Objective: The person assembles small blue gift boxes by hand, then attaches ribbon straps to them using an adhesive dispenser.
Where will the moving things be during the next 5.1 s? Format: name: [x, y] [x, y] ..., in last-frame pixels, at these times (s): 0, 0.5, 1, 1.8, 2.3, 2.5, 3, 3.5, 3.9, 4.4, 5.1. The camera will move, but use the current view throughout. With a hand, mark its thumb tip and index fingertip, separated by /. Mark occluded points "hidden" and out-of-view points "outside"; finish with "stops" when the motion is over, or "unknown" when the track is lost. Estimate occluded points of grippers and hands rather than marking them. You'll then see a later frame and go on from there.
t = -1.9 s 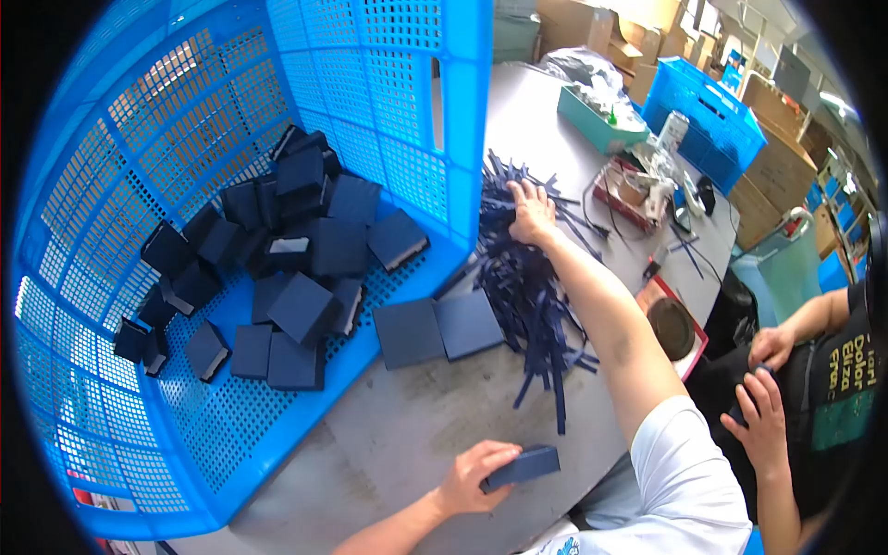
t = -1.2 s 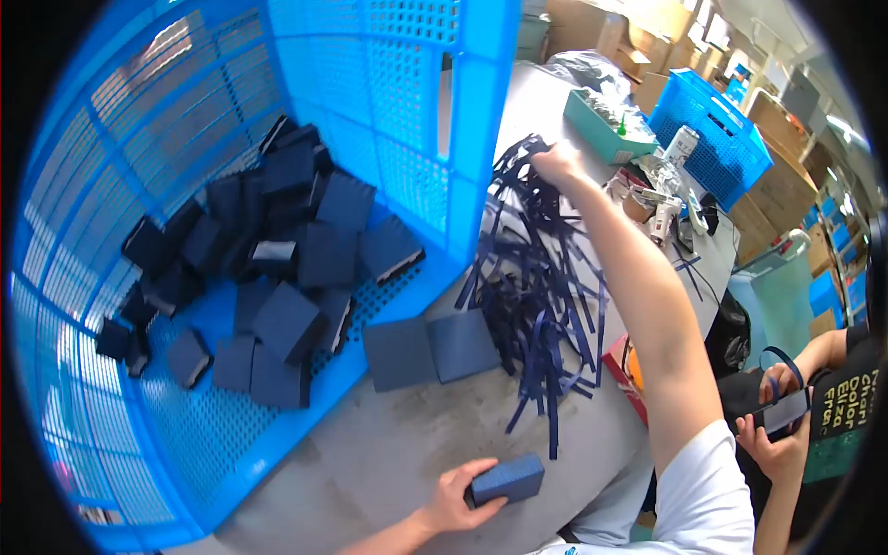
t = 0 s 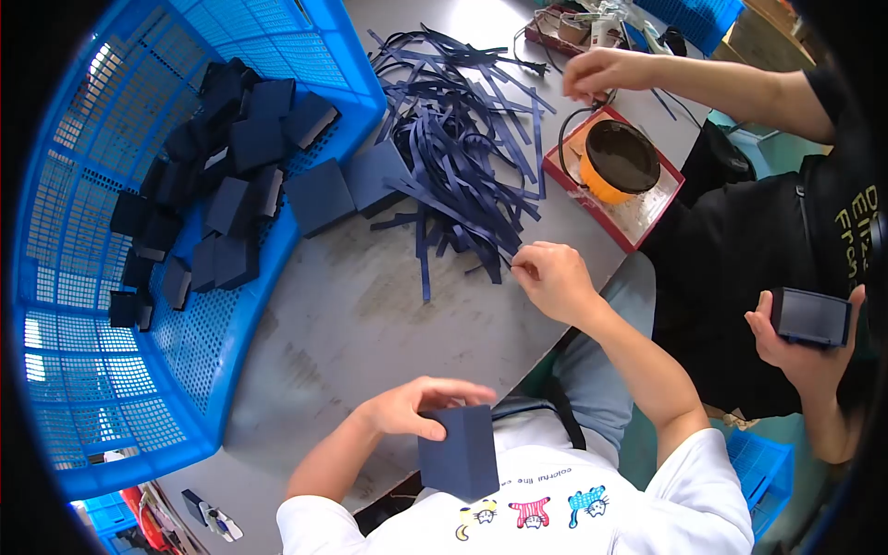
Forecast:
small navy gift box: [459, 451] [484, 411] [498, 400] [485, 441] [448, 383] [494, 362] [580, 312] [571, 316] [570, 316] [566, 308] [543, 291]
navy ribbon strap: hidden hidden hidden [428, 223] [489, 217] [540, 267] [617, 273] [664, 226] [659, 227] [661, 241] [617, 298]
left hand: [451, 441]/[491, 389] [465, 418]/[488, 376] [479, 411]/[497, 366] [473, 428]/[486, 389] [442, 402]/[460, 318] [476, 387]/[508, 269] [578, 324]/[603, 254] [566, 326]/[587, 278] [564, 326]/[587, 281] [564, 313]/[569, 263] [543, 299]/[555, 247]
right hand: [517, 271]/[528, 268] [538, 271]/[538, 263] [472, 226]/[472, 222] [433, 223]/[441, 220] [509, 203]/[496, 230] [568, 281]/[555, 297] [623, 252]/[615, 257] [669, 186]/[666, 196] [662, 182]/[662, 194] [668, 202]/[669, 214] [600, 309]/[606, 313]

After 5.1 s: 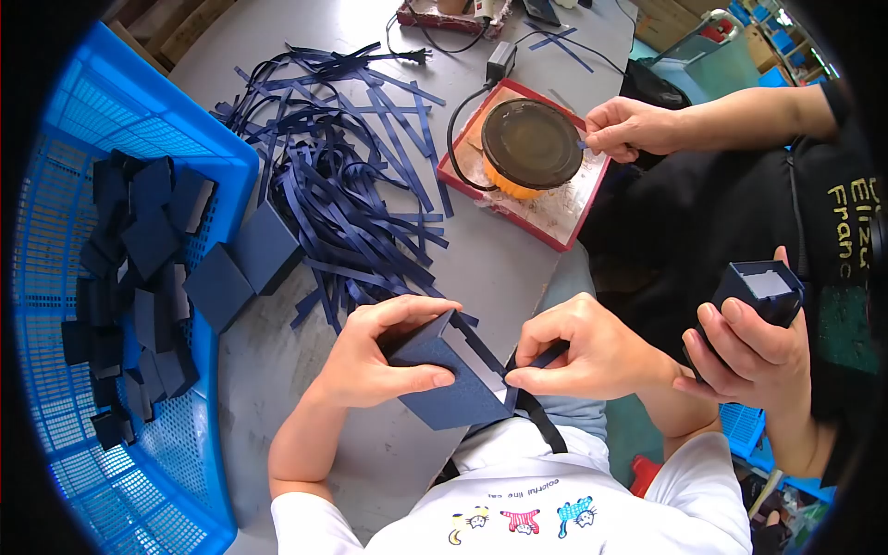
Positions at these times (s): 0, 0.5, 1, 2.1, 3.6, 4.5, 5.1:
small navy gift box: [452, 372] [452, 377] [449, 369] [471, 330] [488, 386] [468, 377] [444, 467]
navy ribbon strap: [544, 357] [536, 365] [524, 341] [569, 279] [557, 337] [507, 291] [403, 465]
left hand: [454, 383]/[457, 310] [456, 392]/[460, 317] [447, 367]/[450, 298] [477, 322]/[472, 276] [494, 396]/[491, 334] [470, 378]/[459, 321] [457, 459]/[506, 399]
right hand: [524, 379]/[535, 375] [514, 383]/[530, 378] [527, 347]/[530, 320] [616, 190]/[606, 205] [528, 352]/[542, 354] [561, 292]/[567, 271] [497, 453]/[495, 443]

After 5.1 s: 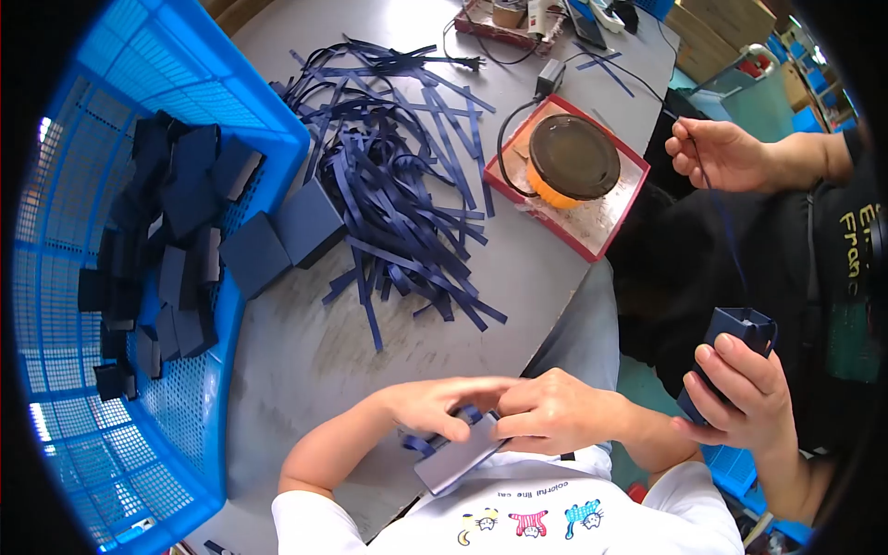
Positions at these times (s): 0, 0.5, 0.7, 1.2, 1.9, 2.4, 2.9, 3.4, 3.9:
small navy gift box: [459, 451] [475, 439] [478, 447] [483, 400] [515, 385] [511, 383] [510, 382] [484, 362] [468, 375]
navy ribbon strap: [419, 445] [459, 435] [463, 456] [473, 421] [493, 400] [495, 397] [493, 398] [463, 379] [444, 403]
navy ribbon strap: hidden hidden [465, 239] [506, 361] [551, 288] [595, 264] [595, 261] [572, 317] [551, 373]
left hand: [477, 440]/[526, 393] [477, 396]/[504, 399] [483, 430]/[511, 410] [500, 419]/[502, 367] [518, 379]/[533, 332] [513, 383]/[528, 341] [508, 382]/[531, 342] [481, 356]/[484, 302] [471, 387]/[475, 320]
right hand: [513, 444]/[513, 433] [476, 270]/[481, 267] [478, 245]/[488, 243] [524, 362]/[523, 365] [599, 240]/[582, 229] [631, 192]/[631, 204] [626, 192]/[630, 206] [594, 276]/[601, 286] [528, 389]/[540, 384]

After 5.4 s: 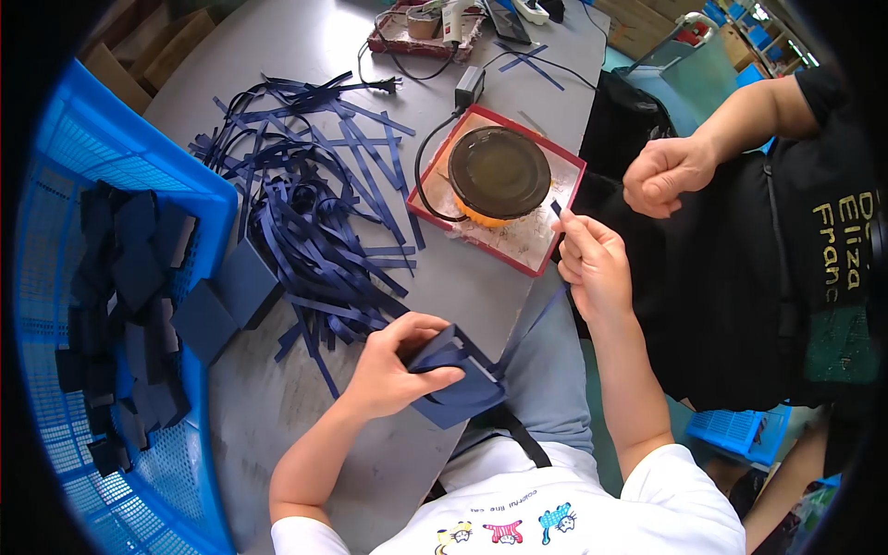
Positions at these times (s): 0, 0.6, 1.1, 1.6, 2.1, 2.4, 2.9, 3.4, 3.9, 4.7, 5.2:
small navy gift box: [455, 377] [487, 356] [463, 386] [455, 447] [452, 453] [424, 466] outside hidden hidden hidden hidden
small navy gift box: [203, 322] [203, 322] [203, 322] [203, 322] [203, 322] [203, 322] [203, 322] [213, 327] [249, 412] [405, 533] [384, 497]
navy ribbon strap: [437, 391] [474, 372] [446, 404] [425, 473] [423, 478] [404, 497] hidden hidden hidden hidden hidden
navy ribbon strap: [542, 312] [549, 291] [532, 331] [511, 400] [493, 402] [483, 390] hidden hidden hidden hidden hidden
navy ribbon strap: hidden hidden hidden hidden hidden hidden hidden hidden [321, 394] [341, 414] [532, 340]
left hand: [462, 375]/[451, 331] [498, 351]/[487, 312] [468, 382]/[462, 332] [458, 461]/[451, 393] [455, 465]/[447, 400] [419, 470]/[411, 410] outside [218, 357]/[172, 325] [259, 433]/[214, 385] [377, 551]/[380, 494] [366, 517]/[380, 451]
right hand: [576, 211]/[563, 227] [550, 194]/[554, 211] [555, 262]/[561, 279] [485, 424]/[494, 412] [477, 417]/[489, 400] [501, 343]/[471, 335] [377, 365]/[382, 377] [384, 404]/[373, 401] [333, 396]/[326, 393] [359, 395]/[345, 392] [552, 257]/[541, 270]

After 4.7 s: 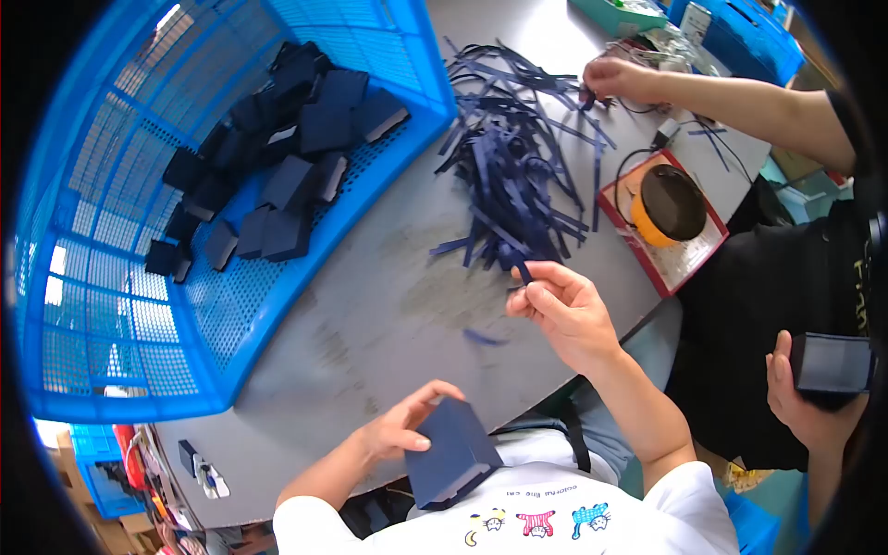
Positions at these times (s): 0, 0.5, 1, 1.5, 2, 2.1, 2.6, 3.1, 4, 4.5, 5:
small navy gift box: [452, 454] [464, 407] [577, 382] [578, 380] [584, 314] [587, 315] [575, 334] [573, 335] [556, 353] [551, 352] [543, 355]
navy ribbon strap: [511, 296] [661, 322] [677, 287] [669, 283] [671, 299] [672, 304] [664, 333] [652, 333] [616, 362] [612, 378] [634, 385]
left hand: [434, 447]/[467, 400] [451, 408]/[505, 353] [572, 377]/[621, 341] [572, 373]/[622, 339] [602, 293]/[610, 247] [597, 296]/[605, 253] [586, 333]/[611, 274] [582, 333]/[605, 276] [555, 354]/[580, 322] [548, 354]/[575, 321] [548, 361]/[578, 328]
right hand: [538, 286]/[525, 279] [697, 268]/[686, 274] [712, 237]/[709, 247] [702, 235]/[700, 243] [703, 267]/[701, 275] [692, 281]/[693, 288] [641, 340]/[651, 343] [636, 338]/[649, 334] [658, 333]/[645, 334] [660, 351]/[647, 354] [660, 366]/[654, 399]

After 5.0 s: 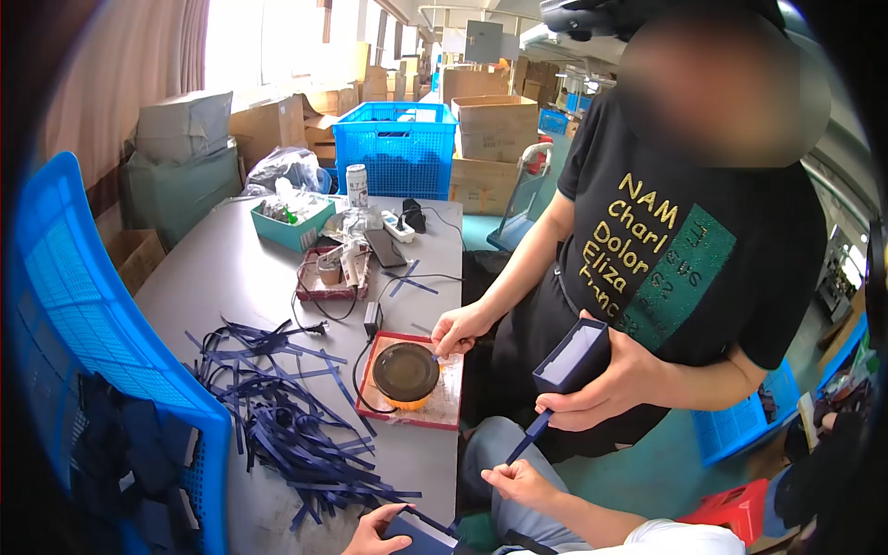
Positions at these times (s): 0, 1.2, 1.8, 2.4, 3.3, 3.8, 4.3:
small navy gift box: [419, 534] [421, 537] [424, 538] [442, 485] [437, 483] [432, 512] [440, 520]
navy ribbon strap: [486, 498] [450, 493] [477, 459] [458, 430] [459, 436] [458, 469] [464, 481]
left hand: [417, 539]/[415, 506] [417, 538]/[412, 504] [421, 539]/[418, 504] [443, 488]/[438, 457] [436, 484]/[433, 452] [430, 514]/[421, 483] [445, 527]/[431, 491]
right hand: [488, 474]/[509, 490] [466, 492]/[459, 491] [501, 403]/[491, 410] [451, 379]/[450, 384] [455, 385]/[458, 391] [446, 478]/[456, 478] [451, 493]/[460, 489]

